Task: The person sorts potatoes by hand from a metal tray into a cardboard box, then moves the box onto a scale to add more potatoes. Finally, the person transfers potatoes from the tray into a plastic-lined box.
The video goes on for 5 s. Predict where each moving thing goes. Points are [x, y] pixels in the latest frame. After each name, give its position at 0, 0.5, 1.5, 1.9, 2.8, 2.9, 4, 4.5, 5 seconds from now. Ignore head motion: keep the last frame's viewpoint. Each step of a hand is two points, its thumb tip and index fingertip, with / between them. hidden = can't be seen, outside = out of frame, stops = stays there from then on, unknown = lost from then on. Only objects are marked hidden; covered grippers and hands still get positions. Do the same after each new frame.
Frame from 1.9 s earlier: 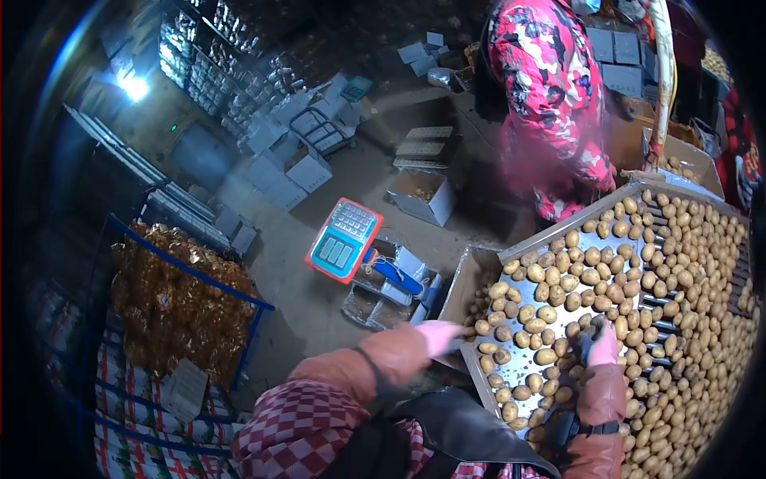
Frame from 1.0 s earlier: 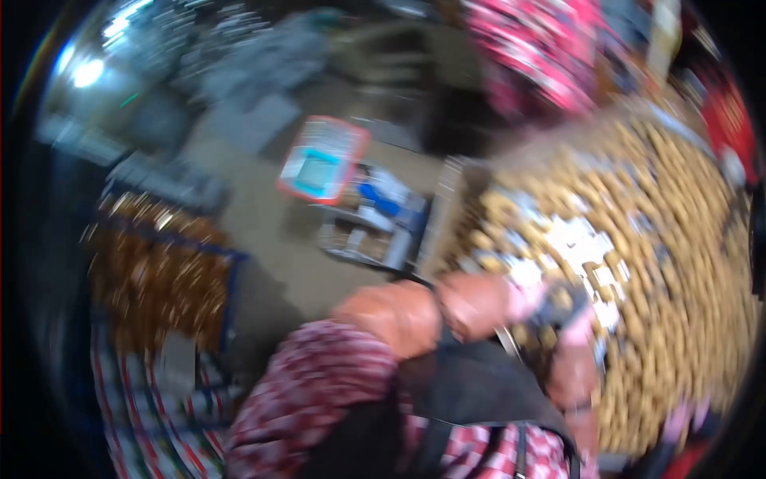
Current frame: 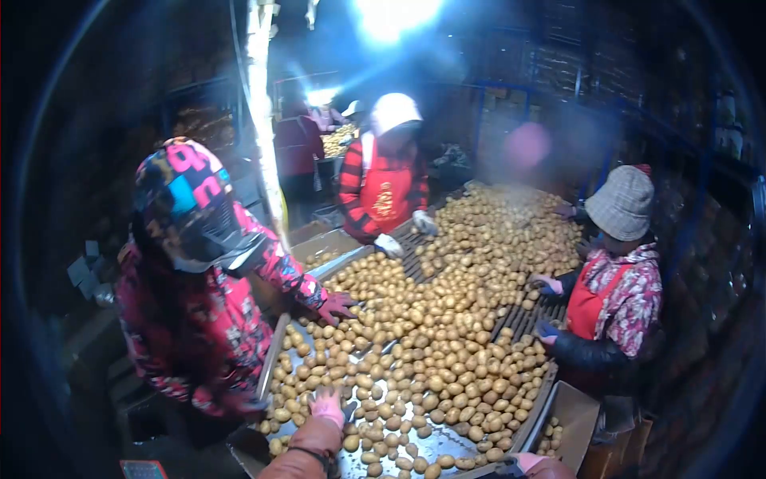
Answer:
left hand: [358, 406]/[347, 388] [347, 458]/[332, 440] [358, 463]/[347, 440] [349, 467]/[358, 450] [316, 448]/[316, 435] [326, 462]/[331, 444] [374, 423]/[372, 417] [317, 440]/[326, 425] [348, 458]/[351, 442]
right hand: [500, 465]/[497, 459] [418, 470]/[414, 464] [384, 446]/[377, 434] [386, 437]/[384, 430] [405, 439]/[401, 437] [396, 443]/[393, 440] [394, 408]/[382, 418] [378, 407]/[368, 399] [379, 396]/[370, 390]

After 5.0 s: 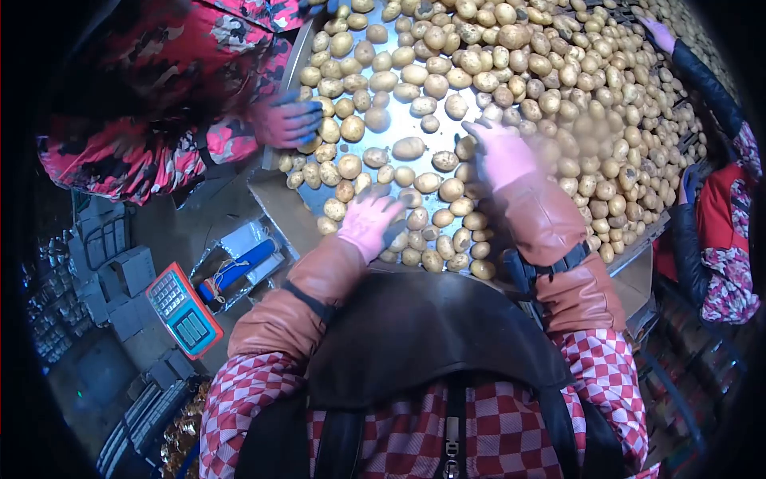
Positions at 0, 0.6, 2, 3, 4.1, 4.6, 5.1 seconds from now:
yellow potato: hidden [563, 234] [540, 346] hidden hidden hidden hidden
left hand: [407, 229]/[417, 204] [426, 173]/[409, 159] [529, 223]/[538, 208] [392, 239]/[392, 218] [349, 220]/[354, 206] [366, 244]/[370, 227] [379, 202]/[403, 174]
right hand: [483, 142]/[469, 126] [563, 249]/[561, 228] [554, 339]/[551, 324] [566, 281]/[552, 279] [505, 231]/[496, 219] [465, 161]/[469, 136] [414, 232]/[405, 215]

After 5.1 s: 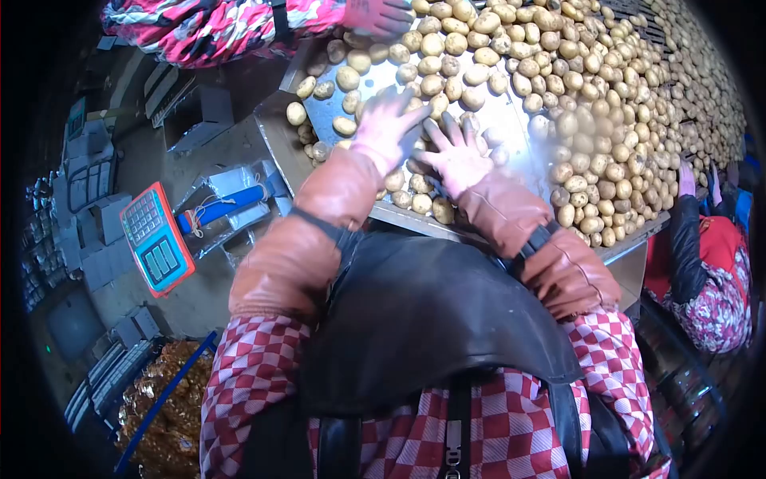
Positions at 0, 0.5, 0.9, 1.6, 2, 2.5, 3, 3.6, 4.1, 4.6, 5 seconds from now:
oval yellow potato: hidden hidden hidden hidden [517, 154] [598, 299] hidden hidden hidden hidden hidden
small yellow potato: hidden hidden hidden hidden hidden hidden [529, 182] [638, 330] hidden hidden hidden
left hand: [400, 134]/[432, 108] [416, 180]/[447, 165] [400, 100]/[414, 80] [444, 89]/[449, 72] [512, 112]/[506, 92] [363, 80]/[377, 60] [457, 143]/[472, 127] [448, 165]/[465, 139] [410, 166]/[430, 145] [402, 191]/[412, 164] [351, 167]/[360, 136]
right hand: [431, 170]/[426, 150] [492, 141]/[489, 123] [479, 192]/[470, 160] [473, 204]/[466, 195] [526, 155]/[519, 131] [606, 300]/[596, 275] [539, 206]/[526, 184] [632, 333]/[639, 325] [553, 219]/[561, 192] [484, 215]/[484, 211] [459, 98]/[464, 87]

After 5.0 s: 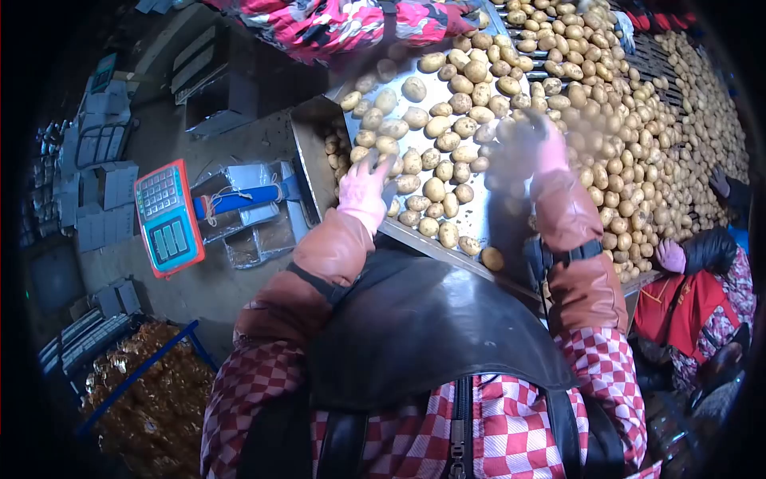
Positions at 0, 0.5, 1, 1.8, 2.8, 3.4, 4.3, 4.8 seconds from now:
oval yellow potato: hidden [461, 157] [582, 311] hidden hidden hidden hidden hidden
left hand: [387, 187]/[402, 159] [470, 171]/[462, 146] [452, 170]/[462, 140] [444, 207]/[451, 177] [415, 150]/[422, 135] [414, 168]/[420, 151] [386, 193]/[398, 173] [425, 171]/[421, 164]
right hand: [493, 139]/[498, 130] [507, 168]/[499, 153] [585, 305]/[596, 295] [562, 169]/[563, 155] [519, 245]/[523, 253] [545, 239]/[534, 233] [513, 189]/[510, 185] [495, 211]/[491, 199]

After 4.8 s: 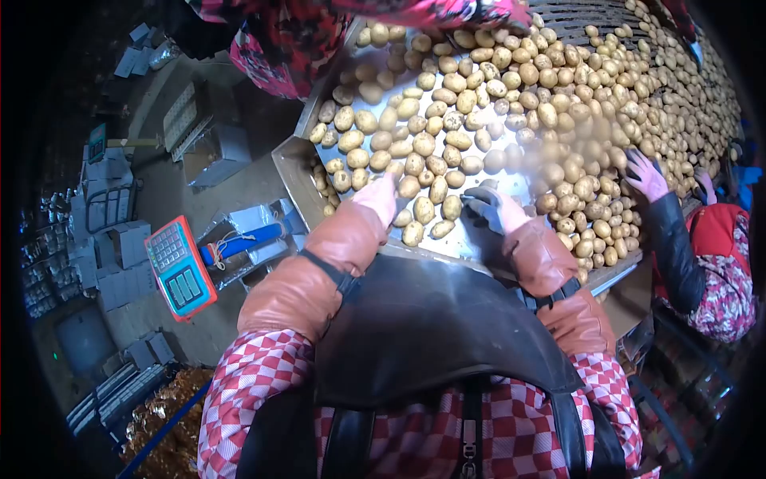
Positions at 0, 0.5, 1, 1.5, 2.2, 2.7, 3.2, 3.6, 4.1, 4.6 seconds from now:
handful of yellow potatoes: hidden hidden hidden hidden hidden hidden [510, 246] [608, 366] hidden hidden
left hand: [395, 185]/[393, 179] [437, 176]/[444, 152] [467, 134]/[466, 107] [408, 187]/[417, 164] [431, 186]/[437, 163] [462, 209]/[463, 197] [516, 242]/[512, 245] [479, 192]/[474, 188] [448, 149]/[443, 124] [417, 216]/[430, 194]
right hand: [470, 208]/[468, 197] [509, 155]/[496, 155] [554, 177]/[554, 150] [549, 198]/[547, 184] [537, 232]/[546, 215] [519, 252]/[514, 248] [520, 247]/[506, 231] [623, 370]/[614, 361] [541, 411]/[553, 405] [536, 248]/[532, 238]

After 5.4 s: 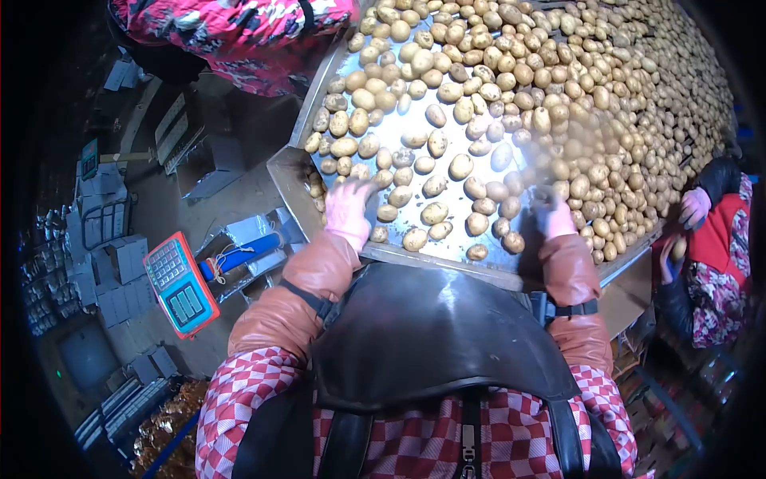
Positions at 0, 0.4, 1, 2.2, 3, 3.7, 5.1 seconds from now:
oval yellow potato: hidden hidden hidden hidden hidden [405, 141] [558, 293]
left hand: [367, 207]/[379, 186] [414, 98]/[394, 74] [437, 72]/[445, 54] [384, 215]/[388, 197] [354, 153]/[361, 117] [418, 152]/[401, 127] [535, 221]/[533, 202]
right hand: [540, 198]/[541, 190] [484, 222]/[472, 201] [507, 172]/[496, 161] [564, 220]/[568, 202] [478, 215]/[458, 183] [462, 179]/[450, 165] [565, 275]/[565, 250]

